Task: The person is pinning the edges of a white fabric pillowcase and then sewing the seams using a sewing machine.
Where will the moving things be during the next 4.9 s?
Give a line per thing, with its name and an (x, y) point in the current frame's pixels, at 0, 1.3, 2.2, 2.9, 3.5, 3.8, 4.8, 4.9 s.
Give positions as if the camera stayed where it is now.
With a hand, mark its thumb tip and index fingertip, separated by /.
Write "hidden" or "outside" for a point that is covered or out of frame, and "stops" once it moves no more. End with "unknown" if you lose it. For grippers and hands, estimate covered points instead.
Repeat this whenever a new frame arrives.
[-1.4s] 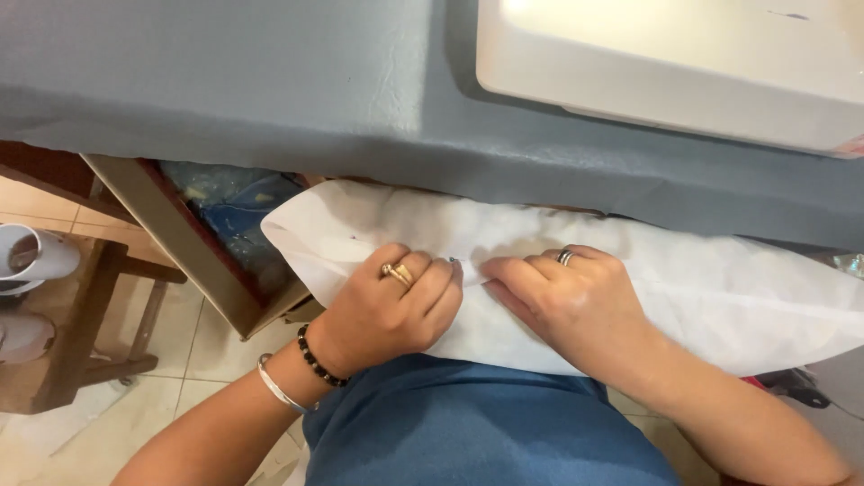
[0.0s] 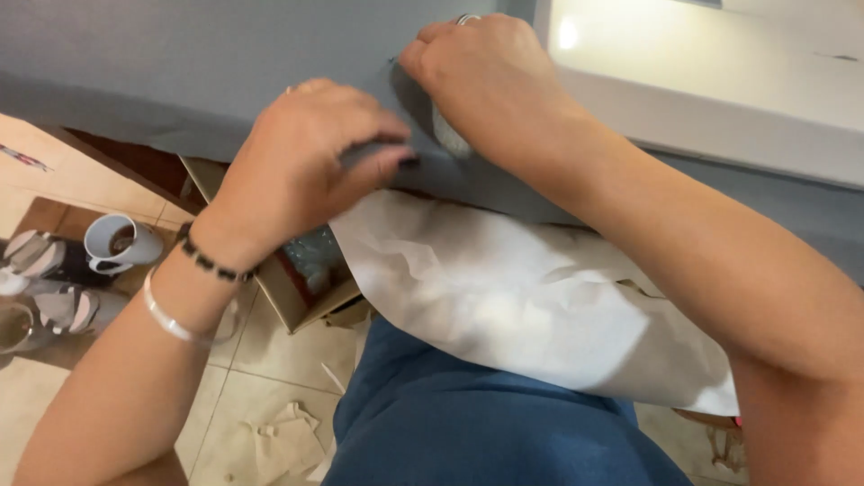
stuffed white fabric pillowcase: (553, 300) (604, 321) (611, 316) (593, 301) (586, 299) (580, 299) stops
teal-headed sewing pin: (393, 61) (409, 41) stops
left hand: (408, 159)/(405, 132) (393, 238)/(392, 223) (403, 97)/(395, 90) (419, 229)/(407, 242) (545, 322)/(559, 262) (535, 283)/(525, 285) (557, 295)/(552, 305) (558, 288)/(565, 303)
right hand: (452, 90)/(440, 91) (462, 231)/(456, 239) (519, 213)/(508, 219) (602, 316)/(595, 289) (597, 323)/(617, 288) (614, 302)/(620, 298) (656, 293)/(646, 290) (666, 271)/(664, 261)

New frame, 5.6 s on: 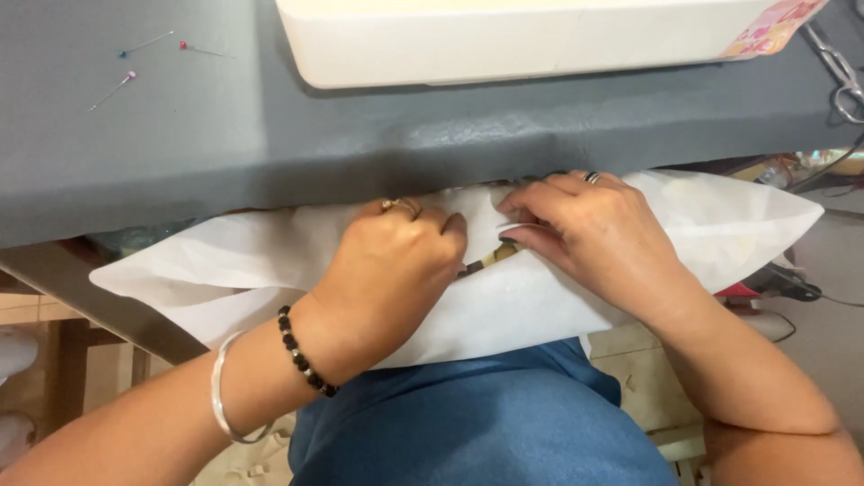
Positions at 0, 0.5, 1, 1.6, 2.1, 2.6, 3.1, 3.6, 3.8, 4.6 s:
stuffed white fabric pillowcase: (473, 273) (463, 269) (447, 267) (445, 263) (448, 259) (449, 258) (452, 253) (447, 254) (446, 252) (427, 254)
left hand: (422, 242)/(436, 261) (443, 246)/(441, 261) (472, 288)/(439, 267) (412, 257)/(415, 272) (405, 254)/(409, 271) (415, 248)/(398, 269) (425, 249)/(400, 265) (429, 245)/(406, 260) (429, 244)/(408, 260) (453, 225)/(464, 238)
right hand: (506, 235)/(509, 209) (524, 210)/(534, 234) (484, 266)/(488, 259) (513, 246)/(501, 219) (507, 275)/(510, 210) (550, 272)/(553, 219) (538, 214)/(544, 212) (499, 260)/(509, 202) (496, 222)/(516, 215) (509, 241)/(511, 211)

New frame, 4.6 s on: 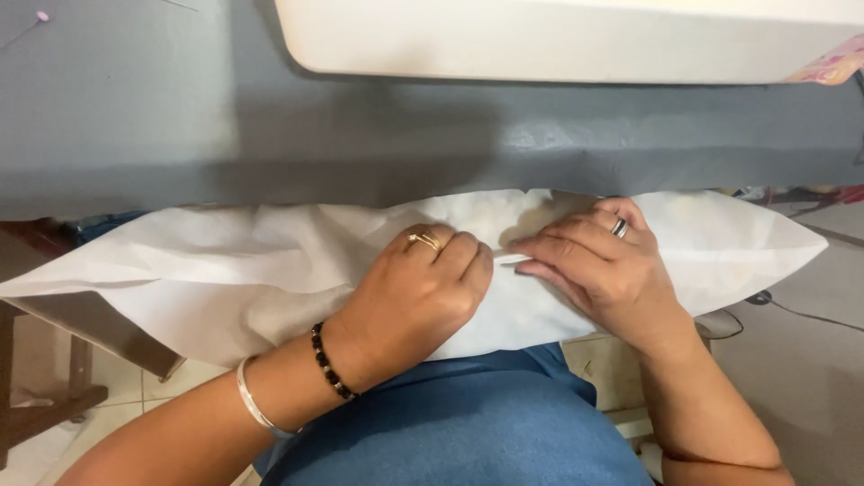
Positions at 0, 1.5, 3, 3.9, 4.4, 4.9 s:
stuffed white fabric pillowcase: (425, 277) (484, 307) (447, 283) stops
red-headed sewing pin: (182, 4) (182, 4) (521, 277) (515, 266) (513, 260) hidden
left hand: (459, 249)/(468, 264) (486, 252)/(502, 256) (483, 247)/(479, 267) (480, 260)/(477, 283) (485, 248)/(486, 257) (478, 247)/(483, 252)
right hand: (516, 268)/(523, 236) (434, 213)/(352, 213) (523, 290)/(529, 284) (525, 283)/(523, 279) (525, 266)/(520, 262) (522, 262)/(516, 265)

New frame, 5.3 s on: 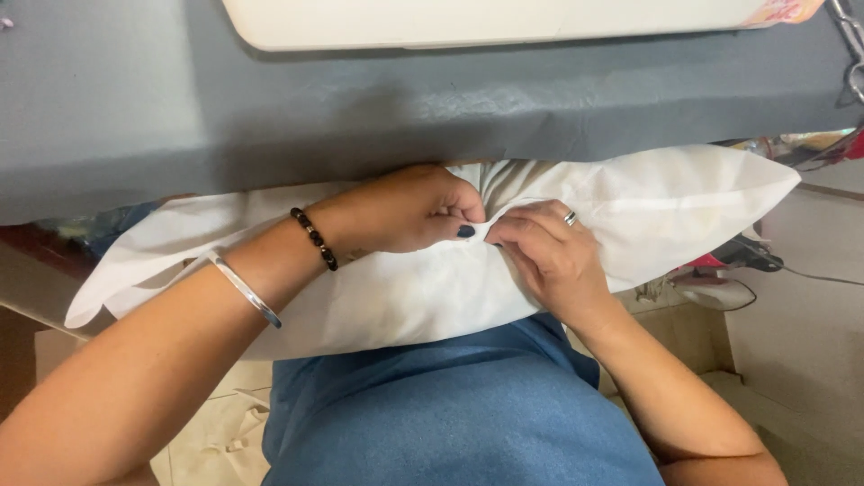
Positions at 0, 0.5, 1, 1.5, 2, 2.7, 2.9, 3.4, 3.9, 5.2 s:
stuffed white fabric pillowcase: (439, 259) (437, 260) (426, 269) (407, 281) (403, 281) (406, 288) (399, 292) (415, 275) (404, 277) (419, 275)
left hand: (463, 225)/(471, 235) (426, 240)/(438, 235) (349, 319)/(359, 307) (244, 291)/(254, 308) (120, 289)/(187, 315) (168, 264)/(218, 287) (164, 240)/(218, 276) (261, 340)/(204, 307) (171, 282)/(177, 308) (137, 284)/(169, 316)
right hand: (495, 234)/(489, 237) (507, 227)/(515, 217) (452, 249)/(430, 229) (402, 221)/(411, 231) (406, 215)/(411, 227) (364, 252)/(357, 225) (348, 222)/(366, 237) (336, 302)/(337, 285) (315, 300)/(306, 272) (348, 256)/(362, 251)

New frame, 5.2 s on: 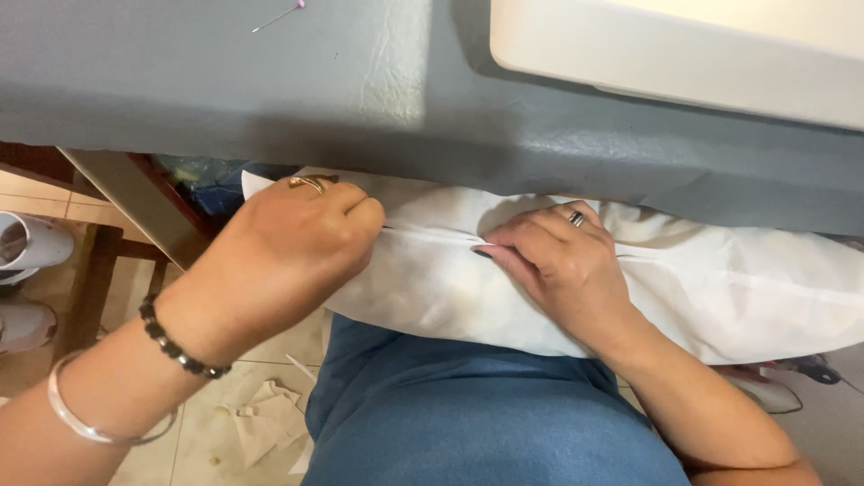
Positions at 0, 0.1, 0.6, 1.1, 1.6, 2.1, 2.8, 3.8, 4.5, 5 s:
stuffed white fabric pillowcase: (553, 277) (553, 276) (551, 270) (567, 285) (577, 299) (565, 298) (552, 280) (563, 280) (578, 280) (580, 274)
pink-headed sewing pin: (278, 18) (278, 18) (278, 18) (278, 18) (278, 18) (254, 45) hidden hidden hidden hidden
left hand: (305, 222)/(333, 256) (360, 245)/(399, 241) (383, 228)/(399, 247) (442, 250)/(448, 258) (412, 244)/(432, 247) (431, 238)/(428, 253) (421, 237)/(431, 254) (420, 251)/(433, 261) (435, 246)/(460, 256) (415, 233)/(436, 248)
right hand: (481, 246)/(496, 244) (481, 246)/(495, 244) (490, 243)/(501, 240) (530, 259)/(534, 255) (371, 69)/(304, 66) (290, 42)/(309, 33) (512, 260)/(502, 258) (491, 251)/(491, 256) (479, 258)/(482, 257) (493, 256)/(511, 236)

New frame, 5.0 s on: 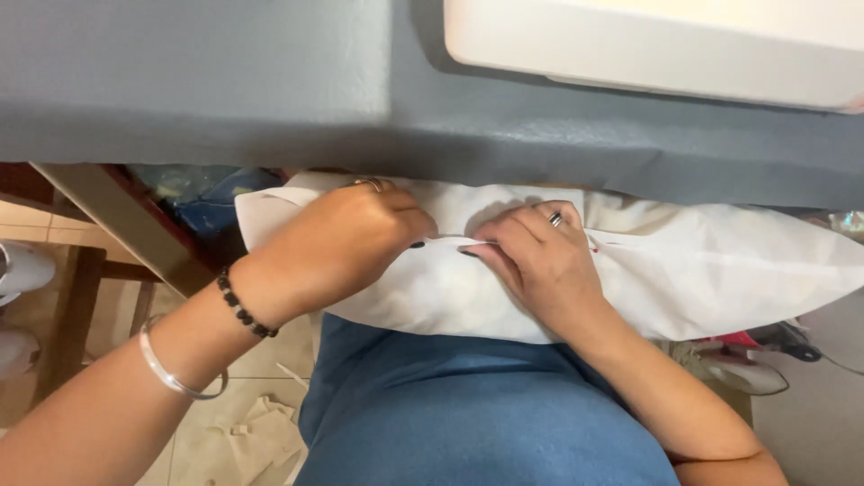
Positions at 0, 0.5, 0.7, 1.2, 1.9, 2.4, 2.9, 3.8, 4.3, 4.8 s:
stuffed white fabric pillowcase: (547, 263) (521, 305) (534, 304) (509, 307) (533, 296) (520, 306) (519, 298) (521, 296) (544, 290) (535, 297)
left hand: (388, 235)/(410, 248) (256, 290)/(250, 255) (328, 293)/(292, 241) (237, 267)/(259, 313) (308, 241)/(298, 220) (266, 236)/(252, 221) (257, 225)/(258, 222) (264, 224)/(259, 204) (285, 210)/(281, 223) (274, 214)/(271, 220)
right hand: (464, 252)/(479, 232) (435, 236)/(413, 222) (371, 227)/(356, 212) (346, 233)/(376, 227) (341, 212)/(344, 208) (325, 230)/(309, 214) (313, 233)/(311, 222) (334, 229)/(323, 200) (347, 219)/(347, 209) (336, 226)/(333, 201)

